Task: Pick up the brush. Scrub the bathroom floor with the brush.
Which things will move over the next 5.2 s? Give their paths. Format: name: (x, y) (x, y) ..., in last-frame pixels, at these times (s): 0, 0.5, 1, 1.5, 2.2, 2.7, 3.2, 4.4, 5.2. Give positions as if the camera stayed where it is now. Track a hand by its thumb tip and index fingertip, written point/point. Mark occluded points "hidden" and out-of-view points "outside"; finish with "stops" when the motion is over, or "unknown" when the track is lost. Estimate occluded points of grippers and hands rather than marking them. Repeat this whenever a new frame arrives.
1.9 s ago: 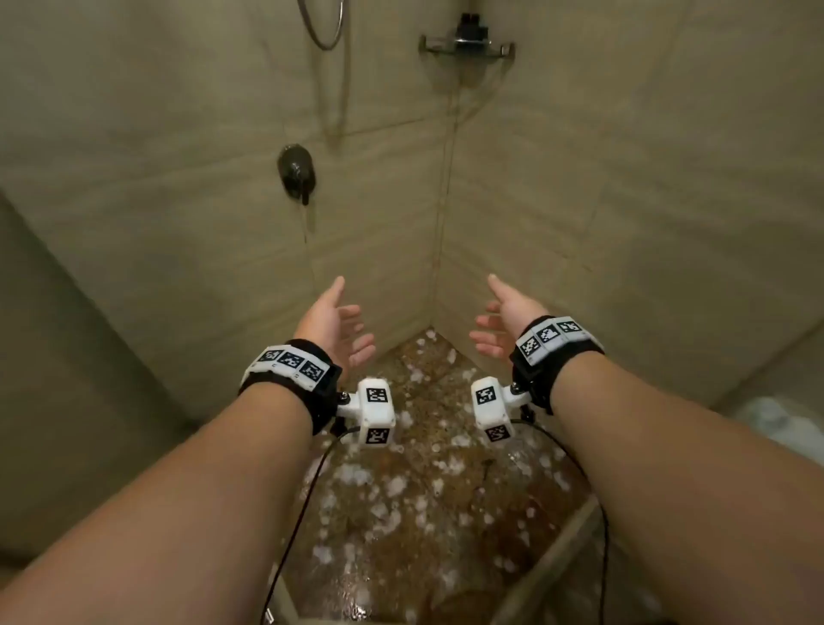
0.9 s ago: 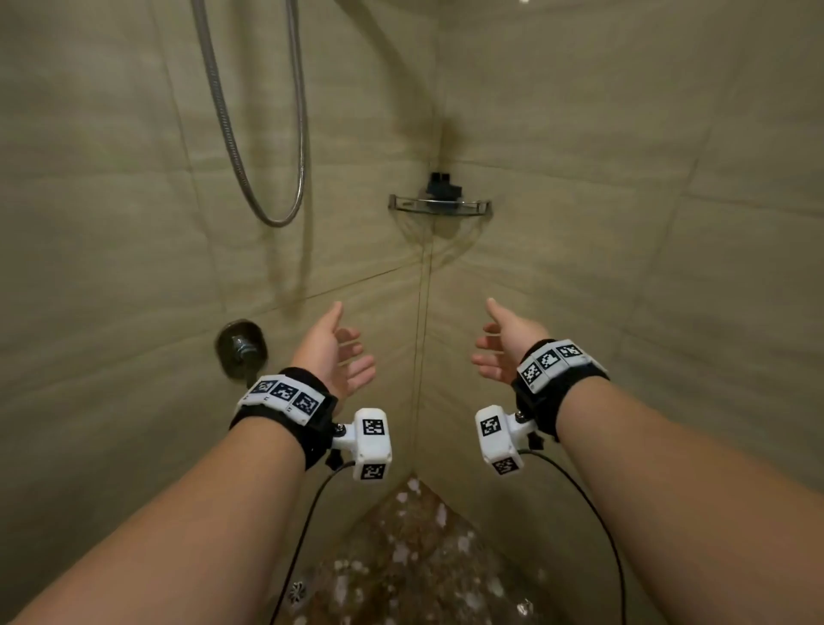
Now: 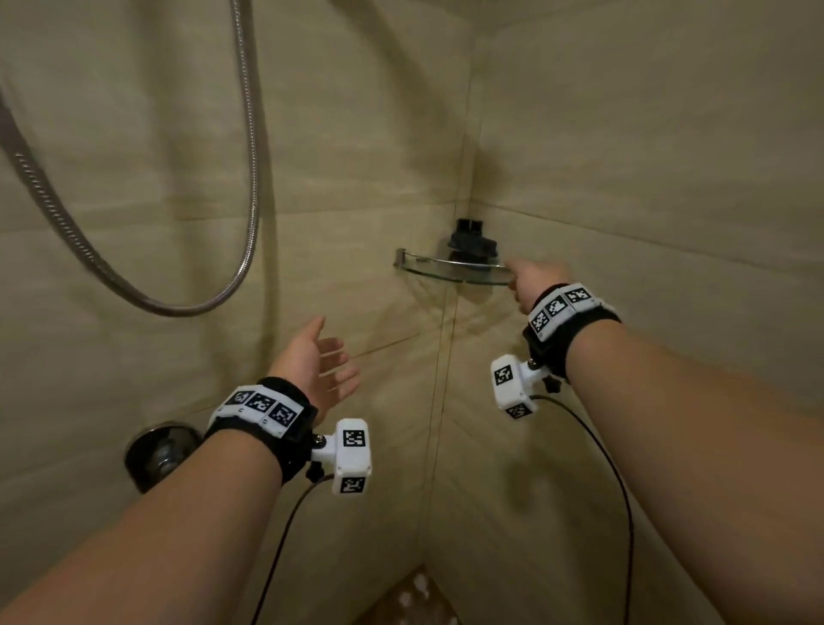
dark blue scrub brush with grey handle: (472, 249) (472, 249) (464, 244) (471, 212) (324, 344) (224, 470) outside outside outside
left hand: (326, 316)/(350, 343) (350, 284)/(367, 309) (352, 280)/(368, 304) (350, 265)/(367, 290) (207, 393)/(234, 417) (24, 550)/(75, 566) outside outside outside
right hand: (499, 256)/(507, 280) (468, 234)/(482, 245) (464, 273)/(484, 248) (464, 208)/(487, 200) (318, 323)/(328, 334) (197, 452)/(220, 457) outside/(21, 600) outside outside

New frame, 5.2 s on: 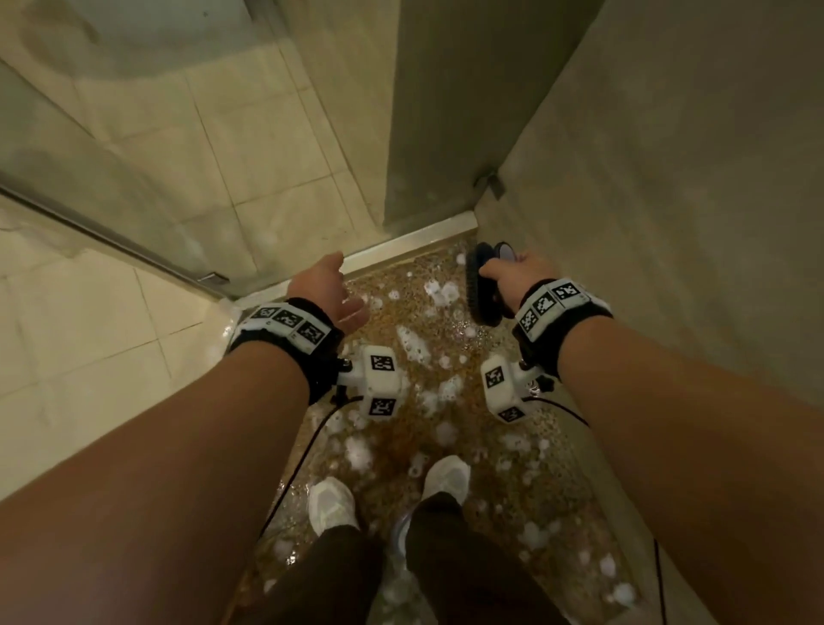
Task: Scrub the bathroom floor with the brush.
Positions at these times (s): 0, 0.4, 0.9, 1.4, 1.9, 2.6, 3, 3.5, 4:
dark blue scrub brush with grey handle: (489, 282) (472, 294) (460, 282) (472, 276) (461, 285) (419, 260) (463, 269) (455, 283) (466, 280)
right hand: (477, 265)/(498, 270) (463, 279)/(483, 285) (453, 272)/(470, 269) (457, 272)/(477, 267) (453, 282)/(474, 272) (411, 256)/(427, 256) (455, 265)/(471, 264) (447, 280)/(464, 276) (456, 280)/(474, 273)

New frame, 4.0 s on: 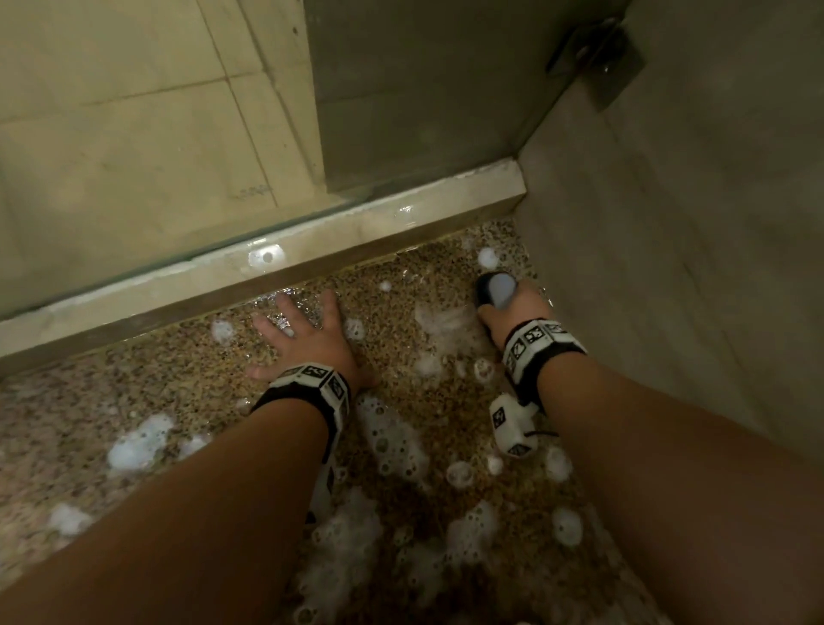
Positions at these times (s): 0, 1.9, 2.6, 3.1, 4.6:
dark blue scrub brush with grey handle: (500, 303) (527, 271) (441, 266) (471, 251) (555, 335)
right hand: (482, 303)/(514, 291) (510, 276)/(541, 270) (439, 281)/(442, 247) (456, 262)/(472, 222) (571, 370)/(544, 361)

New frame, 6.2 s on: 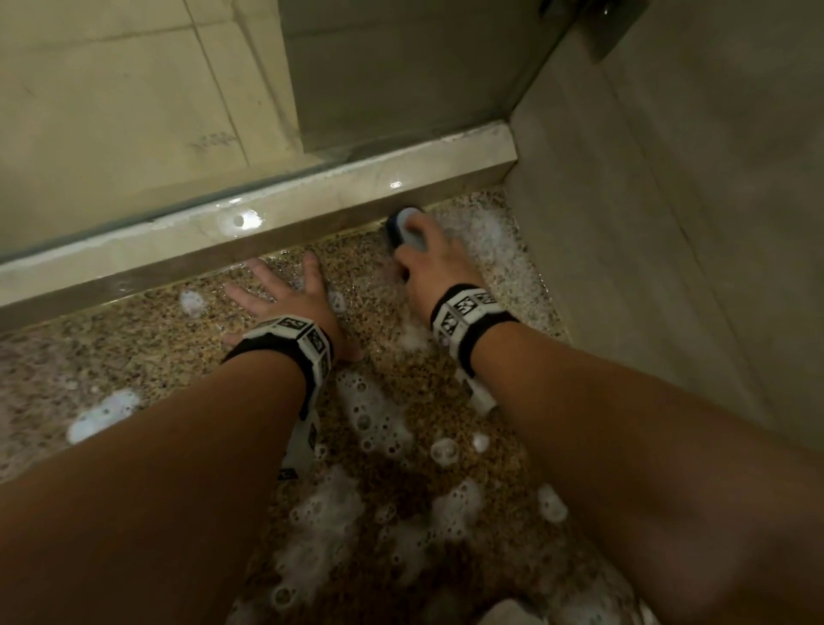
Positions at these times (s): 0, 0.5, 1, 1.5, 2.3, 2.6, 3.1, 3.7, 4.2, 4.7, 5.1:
dark blue scrub brush with grey handle: (409, 236) (523, 261) (501, 218) (507, 222) (554, 337) (547, 331) (548, 346) (550, 333) (572, 367) (552, 349) (538, 300)
right hand: (400, 272)/(384, 253) (544, 293)/(516, 287) (504, 248)/(491, 235) (511, 242)/(500, 227) (538, 350)/(546, 330) (533, 339)/(580, 312) (543, 358)/(572, 319) (543, 345)/(575, 313) (563, 394)/(589, 340) (540, 363)/(570, 316) (522, 309)/(554, 272)

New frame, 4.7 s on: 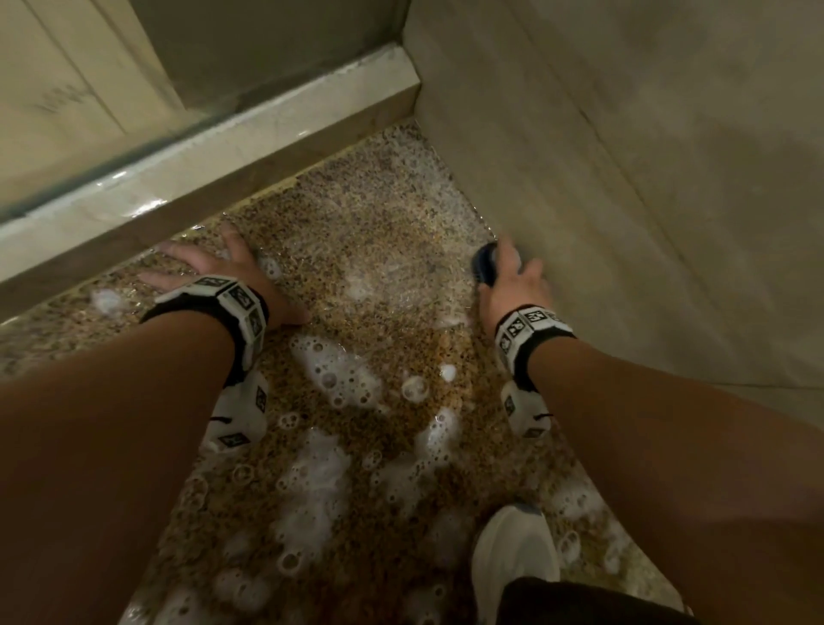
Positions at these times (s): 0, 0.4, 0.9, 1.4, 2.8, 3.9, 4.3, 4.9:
dark blue scrub brush with grey handle: (496, 268) (473, 224) (259, 240) (141, 305) (309, 193) (436, 202) (246, 302) (496, 247)
left hand: (317, 312)/(227, 221) (314, 312)/(228, 223) (177, 343)/(110, 312) (73, 490)/outside (148, 399)/(54, 345) (171, 373)/(44, 352) (152, 371)/(52, 347) (169, 356)/(66, 346)
right hand: (487, 284)/(505, 232) (459, 236)/(482, 193) (259, 262)/(246, 201) (149, 333)/(110, 271) (300, 212)/(329, 171) (428, 206)/(468, 189) (248, 326)/(250, 266) (483, 249)/(513, 244)

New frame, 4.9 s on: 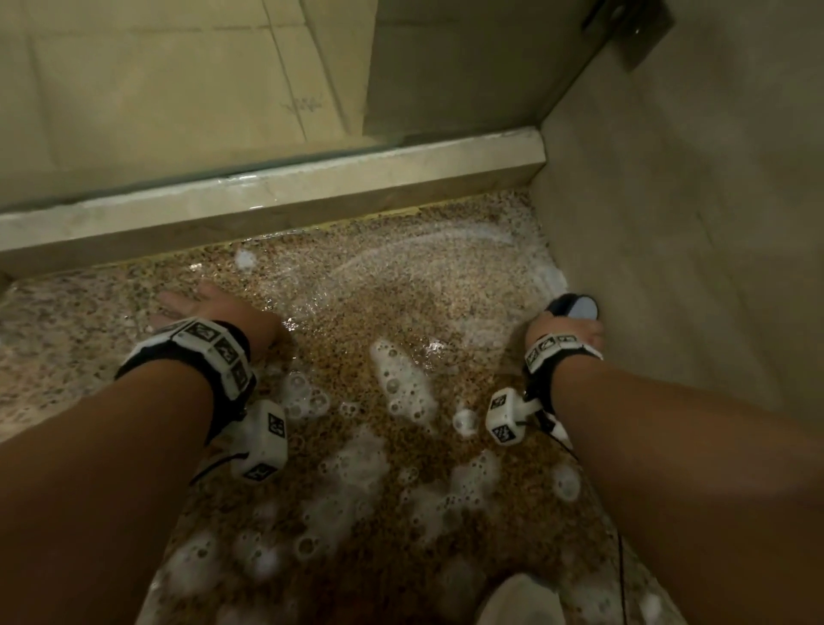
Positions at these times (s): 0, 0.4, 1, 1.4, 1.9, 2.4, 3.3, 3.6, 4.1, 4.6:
dark blue scrub brush with grey handle: (573, 316) (535, 259) (188, 289) (358, 237) (419, 326) (310, 339) (492, 344) (546, 336) (265, 280) (412, 223)
left hand: (270, 320)/(199, 285) (261, 320)/(192, 286) (174, 338)/(133, 324) (169, 337)/(124, 314) (272, 306)/(226, 274) (274, 305)/(230, 286) (372, 313)/(328, 272) (353, 307)/(309, 269) (215, 308)/(167, 279) (206, 326)/(137, 292)
right hand: (561, 314)/(589, 319) (524, 267)/(546, 250) (200, 305)/(196, 264) (348, 254)/(383, 234) (410, 343)/(439, 318) (317, 360)/(332, 339) (478, 356)/(511, 344) (529, 342)/(569, 344) (267, 301)/(289, 270) (393, 230)/(438, 224)

